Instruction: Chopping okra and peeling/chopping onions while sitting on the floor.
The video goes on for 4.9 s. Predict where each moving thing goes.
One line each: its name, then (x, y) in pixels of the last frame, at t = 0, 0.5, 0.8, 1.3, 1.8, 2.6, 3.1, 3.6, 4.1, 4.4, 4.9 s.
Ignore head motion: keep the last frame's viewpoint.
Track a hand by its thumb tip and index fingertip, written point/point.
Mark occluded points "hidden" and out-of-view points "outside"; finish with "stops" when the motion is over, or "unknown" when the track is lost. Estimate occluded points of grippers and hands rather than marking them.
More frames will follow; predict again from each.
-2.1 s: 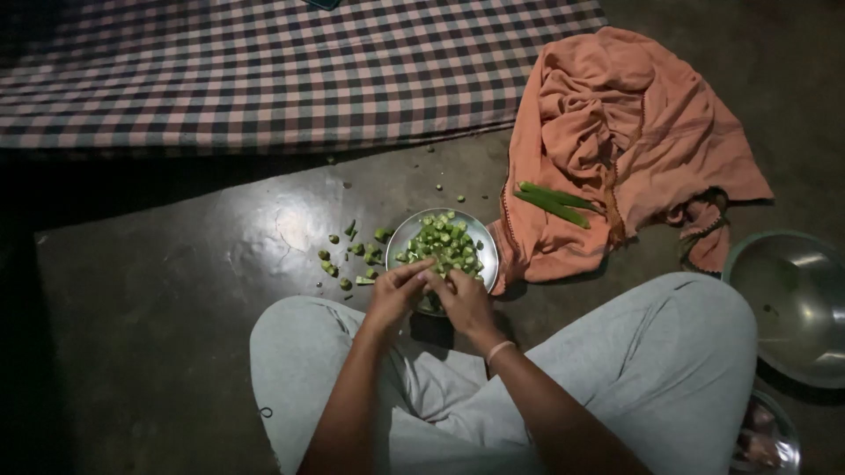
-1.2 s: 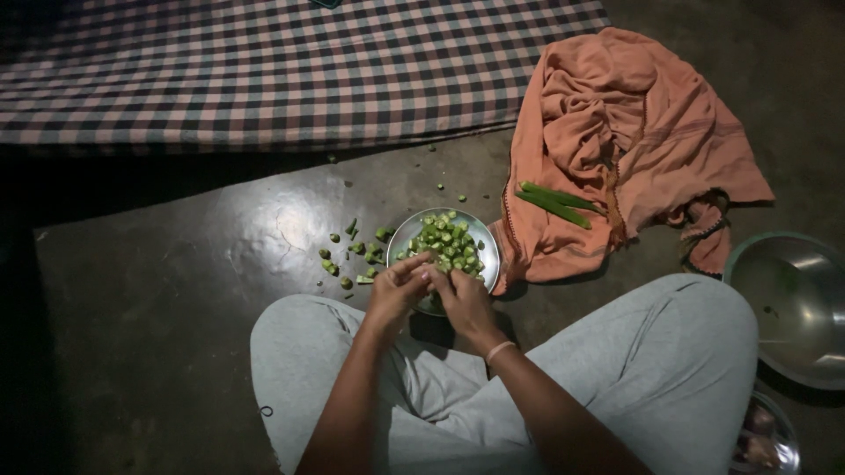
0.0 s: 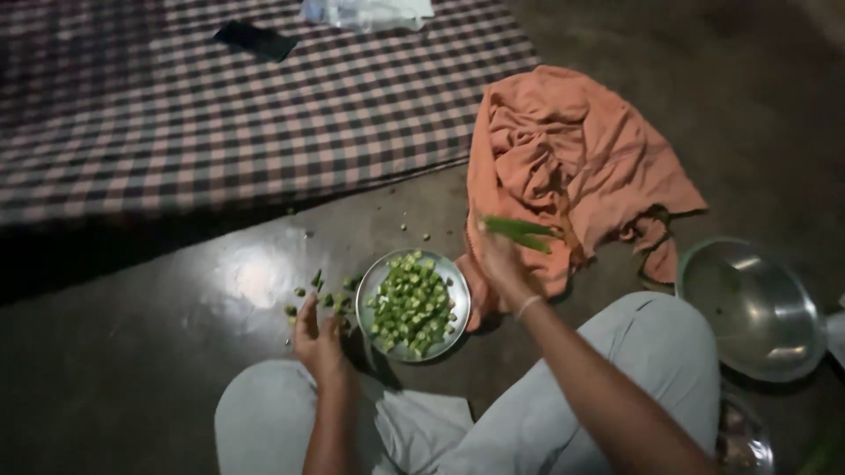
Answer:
green okra pod: (520, 239) (508, 241) (435, 248) (391, 292) (396, 307) (396, 313) stops
left hand: (332, 317)/(312, 298) (336, 315)/(326, 300) (374, 309)/(370, 295) (383, 315)/(381, 287) (396, 324)/(402, 299) (396, 321)/(391, 307) (394, 320)/(389, 303) (396, 323)/(394, 307) stops
right hand: (480, 228)/(475, 243) (524, 249)/(531, 240) (454, 278)/(460, 262) (417, 302)/(423, 291) (409, 316)/(417, 307) (418, 299)/(429, 326) (408, 308)/(426, 328) (408, 308)/(410, 320) (412, 304)/(418, 331) (409, 305)/(410, 311) (404, 310)/(410, 312)

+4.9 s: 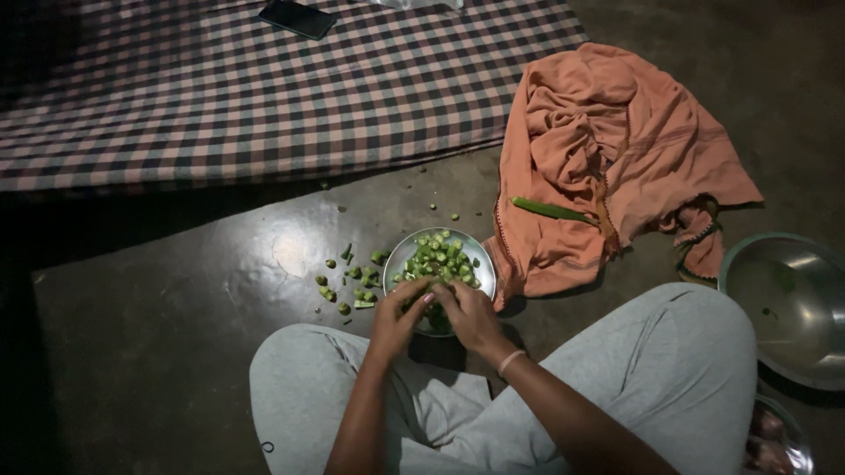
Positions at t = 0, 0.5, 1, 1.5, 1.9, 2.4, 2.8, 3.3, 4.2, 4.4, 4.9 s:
right hand: (438, 287)/(443, 291) (440, 283)/(443, 309) (433, 288)/(435, 304) (433, 288)/(444, 301) (437, 283)/(438, 298) (432, 287)/(446, 303) (434, 285)/(441, 300) (445, 280)/(447, 307) (438, 283)/(443, 300) (441, 283)/(443, 300) (434, 283)/(439, 293)

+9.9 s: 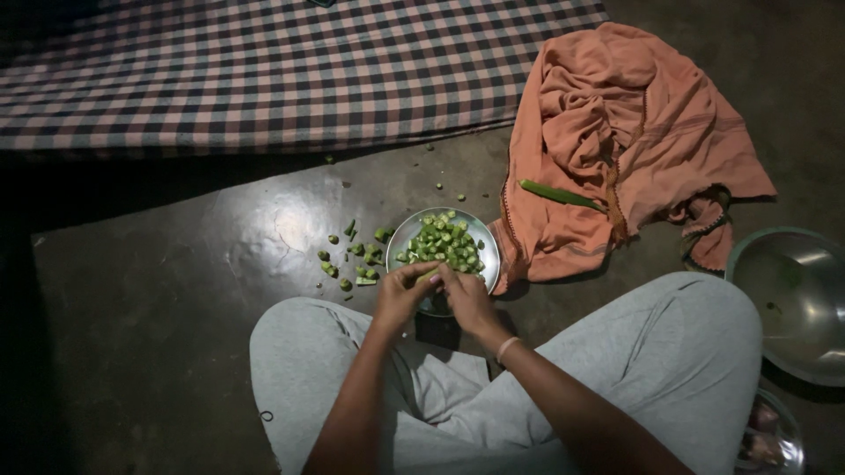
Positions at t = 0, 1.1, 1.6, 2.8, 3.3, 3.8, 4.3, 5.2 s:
green okra pod: (430, 274) (435, 269) (440, 270) (433, 269) (431, 268) (436, 269) (405, 256) hidden
small knife: hidden hidden hidden hidden (464, 331) hidden hidden (574, 206)
left hand: (437, 277)/(440, 265) (431, 277)/(434, 262) (431, 275)/(438, 263) (428, 274)/(429, 258) (422, 270)/(421, 253) (424, 274)/(424, 254) (402, 264)/(393, 248) (356, 274)/(345, 259)
right hand: (443, 270)/(438, 285) (443, 271)/(447, 299) (438, 272)/(440, 279) (433, 272)/(445, 292) (444, 262)/(455, 296) (433, 275)/(447, 286) (448, 267)/(455, 297) (591, 224)/(581, 201)

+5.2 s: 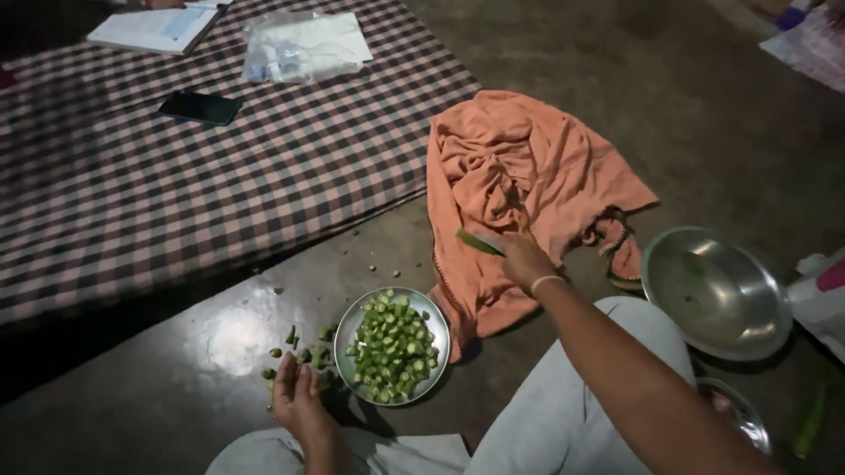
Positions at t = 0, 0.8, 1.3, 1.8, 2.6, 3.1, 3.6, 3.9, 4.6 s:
green okra pod: (482, 244) (480, 228) (506, 158) (436, 224) (310, 343) (263, 371) (248, 376) (236, 375) (221, 382)
orange cloth: (526, 195) (519, 198) (518, 175) (572, 134) (534, 172) stops
small knife: (494, 244) hidden hidden (681, 80) hidden hidden (379, 388) (380, 392) (377, 405)
left hand: (303, 368)/(288, 355) (310, 363)/(298, 351) (316, 356)/(308, 344) (316, 356)/(308, 344) (306, 341)/(310, 344) (259, 367)/(253, 355) (264, 360)/(251, 360) (263, 355)/(246, 353) (236, 365)/(242, 366)
right hand: (513, 256)/(498, 238) (479, 274)/(492, 240) (513, 178)/(520, 164) (666, 5)/(664, 16) (394, 306)/(383, 331) (340, 338)/(352, 360) (323, 331)/(346, 356) (319, 334)/(339, 359) (320, 333)/(340, 367)

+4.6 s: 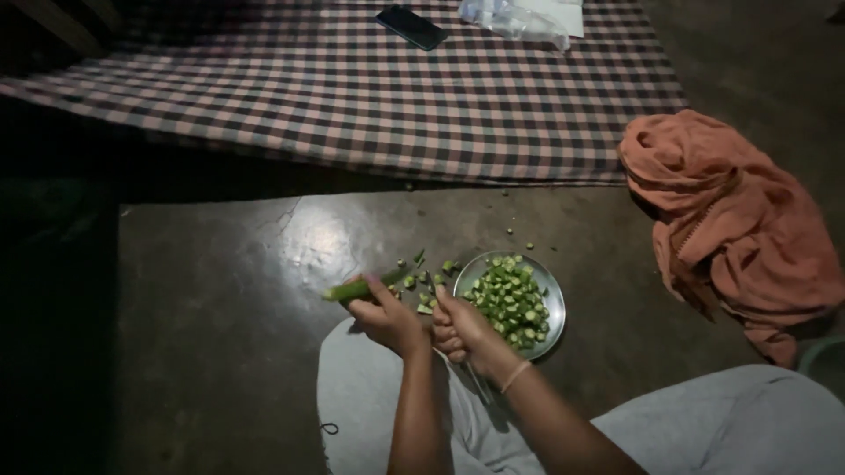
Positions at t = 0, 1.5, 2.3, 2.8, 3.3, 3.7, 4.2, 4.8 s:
green okra pod: (367, 285) (378, 286) (489, 296) (490, 308) (480, 301) (484, 308) (474, 307) (476, 309)
left hand: (372, 277)/(371, 280) (415, 286)/(408, 262) (464, 292)/(440, 282) (469, 298)/(480, 306) (460, 294)/(469, 300) (465, 304)/(462, 312) (471, 306)/(471, 305) (461, 306)/(468, 310)
right hand: (445, 284)/(452, 322) (423, 266)/(428, 295) (510, 303)/(517, 292) (506, 324)/(510, 304) (532, 308)/(524, 315) (503, 316)/(505, 314) (507, 307)/(498, 325) (494, 314)/(508, 338)

